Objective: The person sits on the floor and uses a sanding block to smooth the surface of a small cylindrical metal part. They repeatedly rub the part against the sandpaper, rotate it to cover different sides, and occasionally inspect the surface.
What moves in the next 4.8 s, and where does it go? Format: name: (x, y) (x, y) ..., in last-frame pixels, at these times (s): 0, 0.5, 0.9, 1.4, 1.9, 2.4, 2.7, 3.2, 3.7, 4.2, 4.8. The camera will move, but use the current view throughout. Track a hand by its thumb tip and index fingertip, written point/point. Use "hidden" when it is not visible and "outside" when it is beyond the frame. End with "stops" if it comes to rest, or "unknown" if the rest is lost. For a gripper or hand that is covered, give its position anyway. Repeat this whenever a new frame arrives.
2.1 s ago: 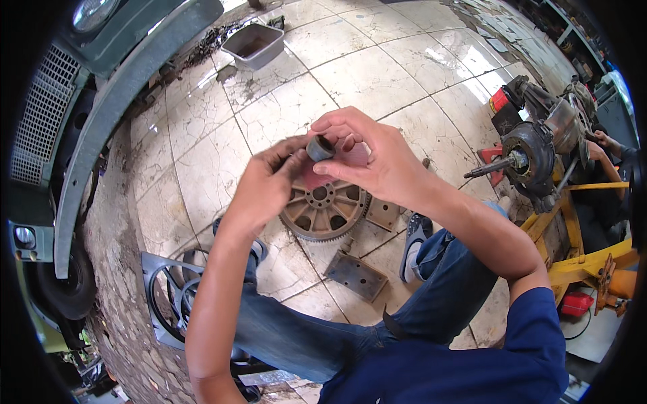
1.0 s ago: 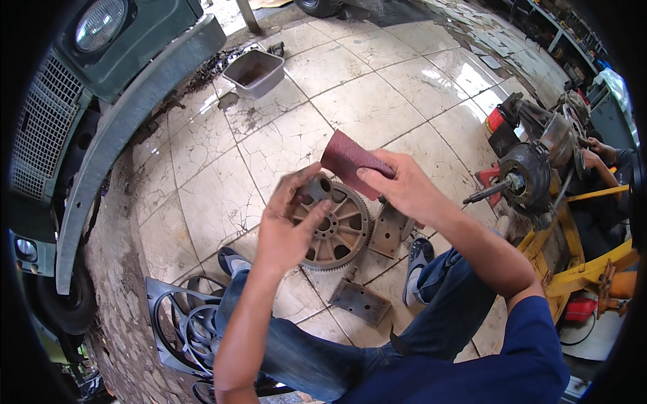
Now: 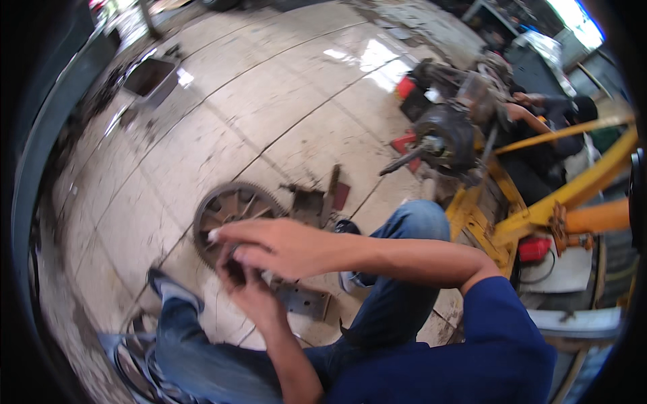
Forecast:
small cylindrical metal bushing: (235, 257) (245, 249) (241, 246) (235, 246) (240, 245) (238, 247) (246, 242) (243, 242) (233, 251) (234, 255) (244, 244)
left hand: (246, 252)/(235, 242) (253, 247)/(234, 239) (248, 248)/(232, 240) (249, 248)/(230, 239) (253, 247)/(234, 240) (248, 247)/(229, 240) (259, 245)/(240, 235) (252, 245)/(234, 238) (246, 248)/(232, 240) (245, 248)/(230, 241) (260, 246)/(239, 239)

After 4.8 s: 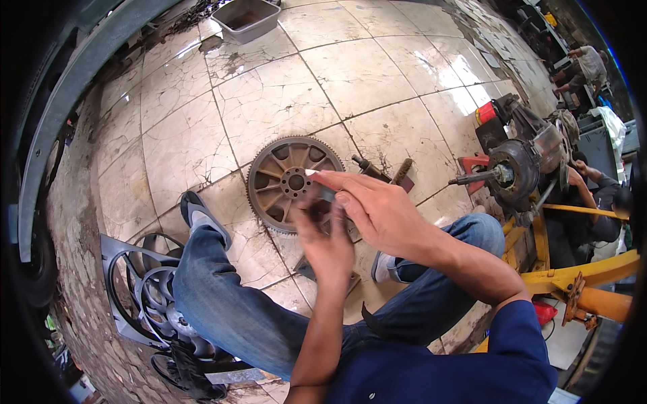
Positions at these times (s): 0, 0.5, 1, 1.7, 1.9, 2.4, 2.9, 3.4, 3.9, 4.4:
small cylindrical metal bushing: (325, 194) (323, 189) (318, 191) (335, 197) (342, 205) (302, 196) (322, 202) (316, 199) (331, 204) (347, 207)
red sandpaper with white-blue backing: (314, 176) (319, 176) (319, 180) (324, 168) (326, 168) (315, 181) (331, 162) (336, 162) stops
left hand: (342, 200)/(319, 188) (339, 197)/(318, 187) (338, 201)/(315, 189) (348, 203)/(324, 188) (355, 205)/(336, 190) (311, 200)/(295, 188) (327, 207)/(306, 191) (325, 203)/(304, 187) (331, 207)/(321, 189) (352, 213)/(336, 194)
right hand: (340, 196)/(323, 173) (340, 194)/(323, 172) (343, 199)/(326, 177) (346, 190)/(329, 170) (345, 193)/(328, 173) (337, 204)/(320, 180) (349, 182)/(335, 157) stops

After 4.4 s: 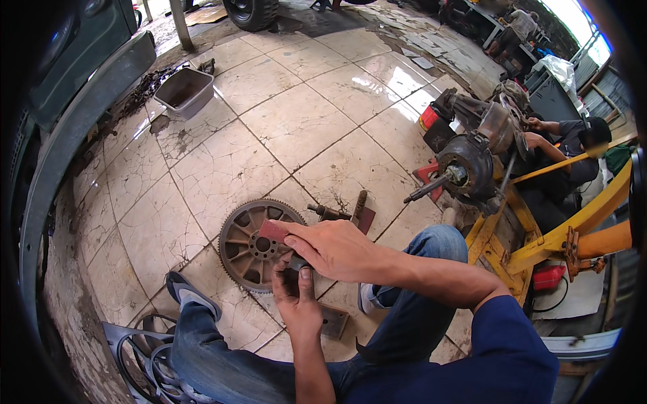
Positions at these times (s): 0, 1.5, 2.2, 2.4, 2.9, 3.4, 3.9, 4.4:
small cylindrical metal bushing: (298, 263) (275, 258) (278, 253) (286, 252) (287, 249) (283, 251) (279, 250) (276, 250)
red sandpaper with white-blue backing: (275, 231) (276, 249) (273, 246) (272, 243) (276, 233) stops
left hand: (302, 267)/(288, 253) (284, 263)/(268, 259) (293, 259)/(274, 257) (298, 261)/(278, 258) (290, 265)/(277, 262) (289, 261)/(270, 252) (287, 261)/(264, 247) (282, 260)/(262, 250)
right hand: (289, 242)/(273, 222) (290, 260)/(272, 244) (290, 253)/(284, 248) (290, 251)/(284, 246) (293, 244)/(289, 237) (292, 247)/(285, 236) stops

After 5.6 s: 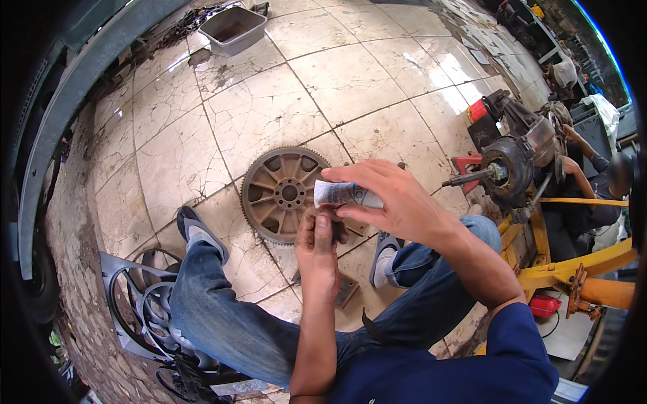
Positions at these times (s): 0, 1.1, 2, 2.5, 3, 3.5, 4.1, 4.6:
red sandpaper with white-blue backing: (344, 194) (338, 188) (334, 185) (343, 192) (336, 193) (340, 190) (348, 202) (352, 194)
left hand: (318, 213)/(327, 208) (309, 208)/(313, 204) (310, 208)/(314, 206) (321, 206)/(321, 195) (326, 206)/(323, 202) (329, 206)/(330, 203) (329, 208)/(330, 200) (334, 209)/(331, 196)
right hand: (343, 213)/(328, 172) (346, 220)/(337, 139) (343, 218)/(336, 169) (343, 195)/(342, 179) (343, 202)/(337, 179) (353, 186)/(349, 178) (364, 208)/(354, 188) (367, 194)/(361, 182)

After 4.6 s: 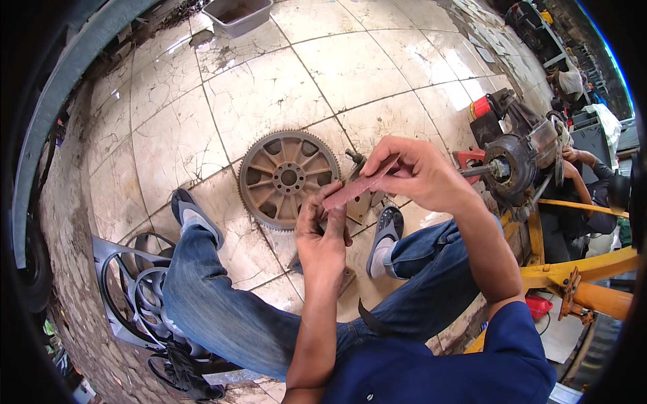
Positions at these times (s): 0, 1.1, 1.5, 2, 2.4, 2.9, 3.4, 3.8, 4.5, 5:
red sandpaper with white-blue backing: (359, 185) (355, 189) (356, 186) (337, 190) (329, 185) (333, 178) (337, 180) (327, 187) (334, 175) (336, 185)
left hand: (339, 199)/(335, 185) (331, 199)/(329, 198) (337, 200)/(326, 191) (341, 202)/(319, 186) (338, 199)/(311, 178) (346, 198)/(337, 184) (343, 198)/(334, 184) (332, 198)/(330, 191) (344, 198)/(330, 184) (336, 197)/(335, 186)
right hand: (375, 185)/(369, 173) (367, 195)/(366, 181) (364, 200)/(359, 180) (354, 199)/(335, 172) (354, 201)/(337, 182) (353, 196)/(350, 186) (353, 203)/(343, 189) (345, 203)/(335, 188) (356, 198)/(348, 188) (358, 200)/(347, 188)

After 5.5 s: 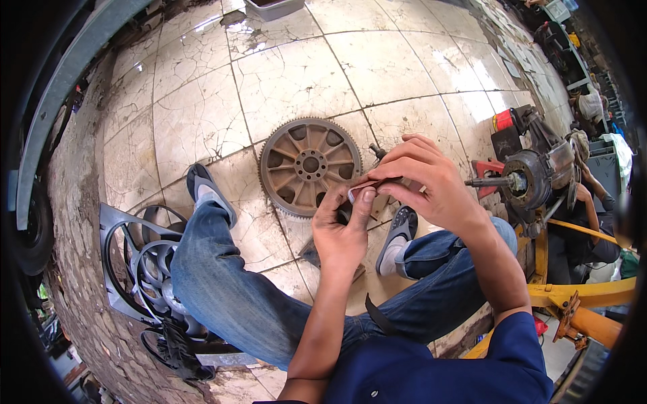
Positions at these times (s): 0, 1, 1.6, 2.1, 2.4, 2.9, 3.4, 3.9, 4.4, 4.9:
small cylindrical metal bushing: (344, 214) (353, 191) (379, 199) (364, 166) (363, 172) (366, 177) (378, 177) (386, 171) (393, 172) (386, 164)
red sandpaper with white-blue backing: (368, 187) (398, 167) (417, 198) (395, 170) (388, 177) (410, 179) (408, 179) (418, 172) (417, 171) (411, 167)
left hand: (372, 190)/(363, 177) (373, 195)/(356, 166) (414, 227)/(398, 180) (391, 197)/(388, 149) (383, 199)/(382, 151) (390, 196)/(388, 183) (377, 204)/(390, 155) (376, 195)/(385, 149) (384, 196)/(398, 155) (384, 193)/(388, 147)
right hand: (385, 191)/(375, 174) (405, 171)/(398, 159) (433, 203)/(433, 184) (418, 183)/(413, 165) (416, 193)/(396, 168) (412, 197)/(394, 178) (405, 189)/(406, 171) (412, 192)/(412, 159) (413, 190)/(403, 157) (412, 180)/(408, 152)

